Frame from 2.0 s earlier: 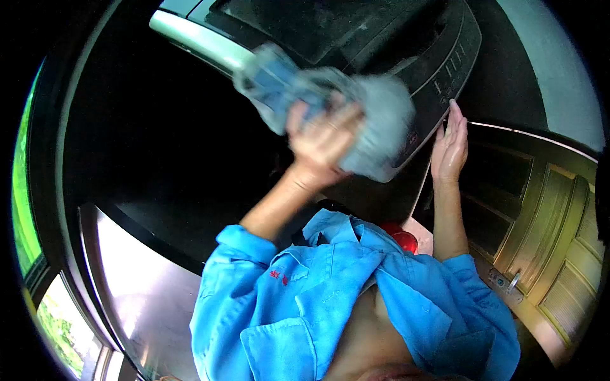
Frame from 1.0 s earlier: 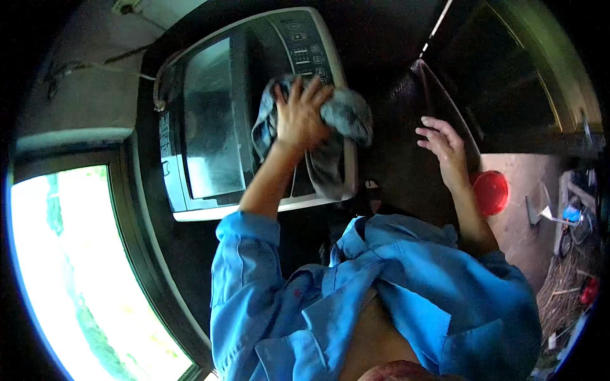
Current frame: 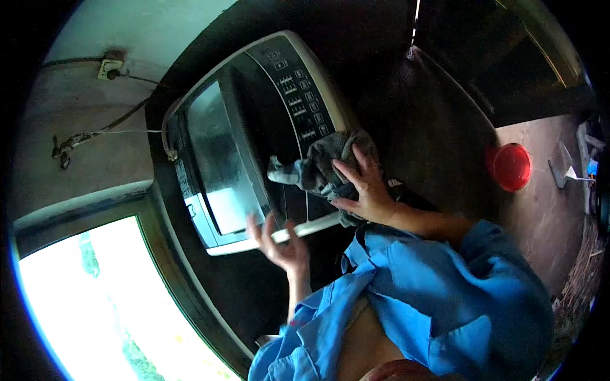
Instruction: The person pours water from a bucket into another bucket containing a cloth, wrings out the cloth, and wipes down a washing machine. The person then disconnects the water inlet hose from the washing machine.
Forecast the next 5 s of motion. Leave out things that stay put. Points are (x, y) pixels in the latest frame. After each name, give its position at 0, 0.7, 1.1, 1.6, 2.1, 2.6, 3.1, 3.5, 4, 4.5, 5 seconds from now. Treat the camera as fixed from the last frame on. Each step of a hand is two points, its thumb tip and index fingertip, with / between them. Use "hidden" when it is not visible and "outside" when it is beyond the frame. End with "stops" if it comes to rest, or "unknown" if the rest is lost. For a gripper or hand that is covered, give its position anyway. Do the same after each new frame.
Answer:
grey-blue cleaning cloth: (329, 167) (273, 63) (281, 79) (263, 94) (248, 72) (296, 185) (268, 68) (277, 87) (300, 197) (288, 107) (281, 166)
left hand: (293, 222)/(275, 212) (260, 235)/(245, 235) (255, 235)/(240, 232) (252, 232)/(241, 232) (254, 230)/(242, 231) (253, 231)/(242, 229) (252, 229)/(241, 229) (253, 230)/(241, 229) (259, 261)/(251, 256) (315, 292)/(309, 286) (308, 287)/(299, 283)
right hand: (337, 198)/(338, 159) (254, 42)/(251, 35) (291, 108)/(276, 93) (250, 100)/(232, 86) (242, 77)/(229, 72) (309, 226)/(287, 220) (261, 50)/(251, 46) (274, 84)/(265, 79) (301, 214)/(297, 207) (295, 127)/(286, 115) (291, 152)/(277, 159)

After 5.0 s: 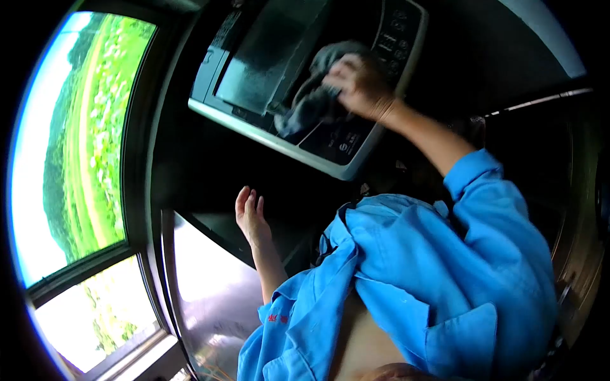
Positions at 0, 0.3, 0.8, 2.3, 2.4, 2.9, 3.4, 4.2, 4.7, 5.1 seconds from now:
grey-blue cleaning cloth: (324, 88) (348, 53) (349, 110) (385, 110) (398, 95) (375, 158) (391, 56) (422, 20) outside outside
left hand: (249, 197)/(244, 188) (254, 260)/(251, 254) (255, 131)/(241, 125) (274, 124)/(250, 119) (278, 124)/(249, 122) (285, 121)/(252, 123) (288, 135)/(269, 113) (253, 140)/(242, 133) (266, 132)/(252, 122) (264, 130)/(252, 121)
right hand: (341, 87)/(327, 81) (352, 57)/(351, 47) (349, 128)/(349, 113) (379, 121)/(393, 114) (387, 110)/(400, 106) (362, 151)/(367, 141) (392, 65)/(406, 56) (412, 19)/(411, 1) outside outside

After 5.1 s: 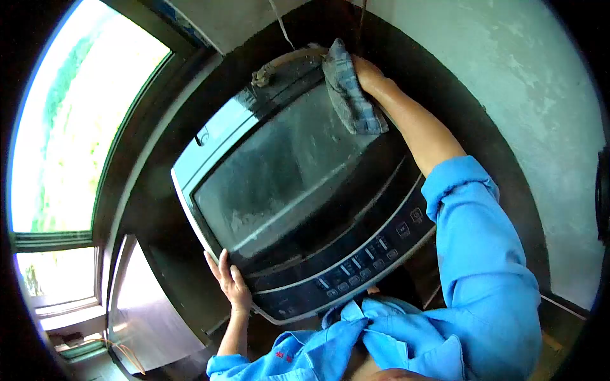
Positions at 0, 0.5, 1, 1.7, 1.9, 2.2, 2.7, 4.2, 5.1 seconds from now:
grey-blue cleaning cloth: (349, 93) (393, 145) (263, 207) (314, 138) (291, 199) (248, 238) (361, 165) (276, 220) (337, 197)
left hand: (232, 267)/(224, 251) (232, 267)/(223, 252) (235, 266)/(225, 252) (233, 266)/(217, 252) (233, 265)/(217, 251) (231, 266)/(208, 254) stops
right hand: (338, 65)/(342, 63) (410, 141)/(410, 119) (247, 240)/(232, 227) (328, 130)/(303, 111) (300, 215)/(280, 196) (249, 270)/(232, 254) (376, 148)/(365, 128) (178, 186)/(184, 201) (330, 199)/(303, 208)

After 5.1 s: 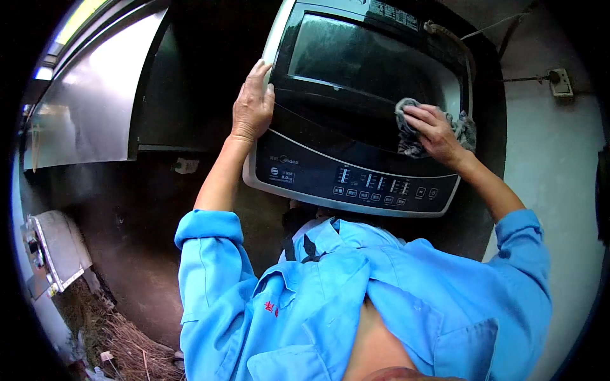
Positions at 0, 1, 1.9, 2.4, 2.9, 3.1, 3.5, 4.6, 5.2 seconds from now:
grey-blue cleaning cloth: (427, 131) (392, 106) (394, 120) (428, 124) (435, 123) (438, 118) (426, 117) (451, 126) (452, 145)
right hand: (414, 128)/(400, 112) (305, 100)/(291, 85) (298, 117)/(295, 102) (351, 137)/(356, 135) (376, 158)/(393, 151) (394, 140)/(400, 142) (356, 124)/(358, 122) (429, 159)/(426, 150) (416, 162)/(412, 158)

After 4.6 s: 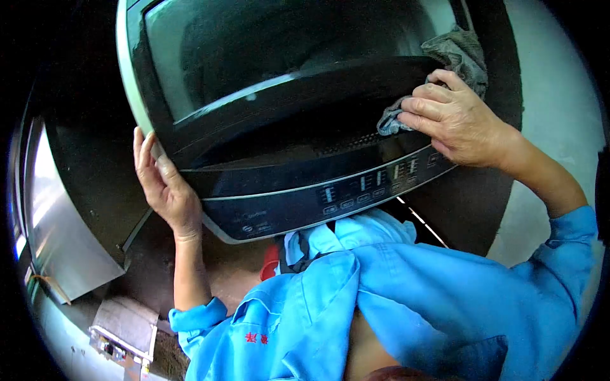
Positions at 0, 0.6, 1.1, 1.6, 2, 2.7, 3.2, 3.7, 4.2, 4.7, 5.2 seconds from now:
grey-blue cleaning cloth: (448, 71) (447, 95) (461, 92) (457, 88) (470, 2) (363, 41) (356, 50) stops
right hand: (424, 133)/(417, 120) (405, 138)/(398, 133) (467, 113)/(464, 105) (434, 135)/(429, 124) unknown

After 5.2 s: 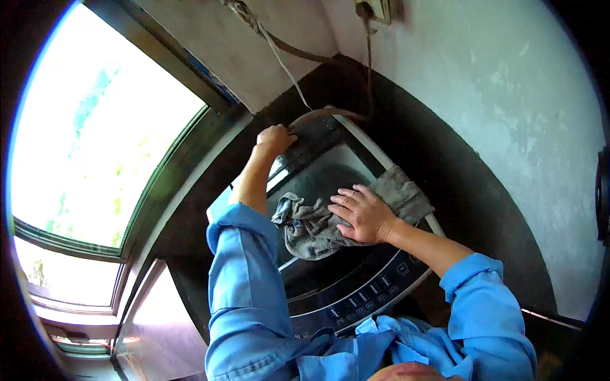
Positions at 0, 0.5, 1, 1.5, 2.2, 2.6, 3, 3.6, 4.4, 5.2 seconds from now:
water inlet hose: (329, 111) (328, 111) (312, 115) (323, 101) (320, 105) (321, 107) (324, 106) (323, 107) (319, 109) (326, 109)
left hand: (297, 137)/(282, 135) (295, 137)/(282, 131) (290, 138)/(286, 142) (302, 127)/(297, 126) (300, 140)/(296, 126) (301, 140)/(296, 129) (302, 139)/(296, 129) (303, 140)/(292, 133) (292, 132)/(280, 142) (290, 145)/(278, 134)
right hand: (341, 227)/(333, 207) (340, 226)/(333, 206) (342, 225)/(330, 206) (352, 214)/(338, 197) (355, 213)/(340, 197) (356, 213)/(340, 196) (355, 214)/(340, 197) (357, 215)/(341, 199) (340, 225)/(334, 205) (340, 227)/(333, 206)

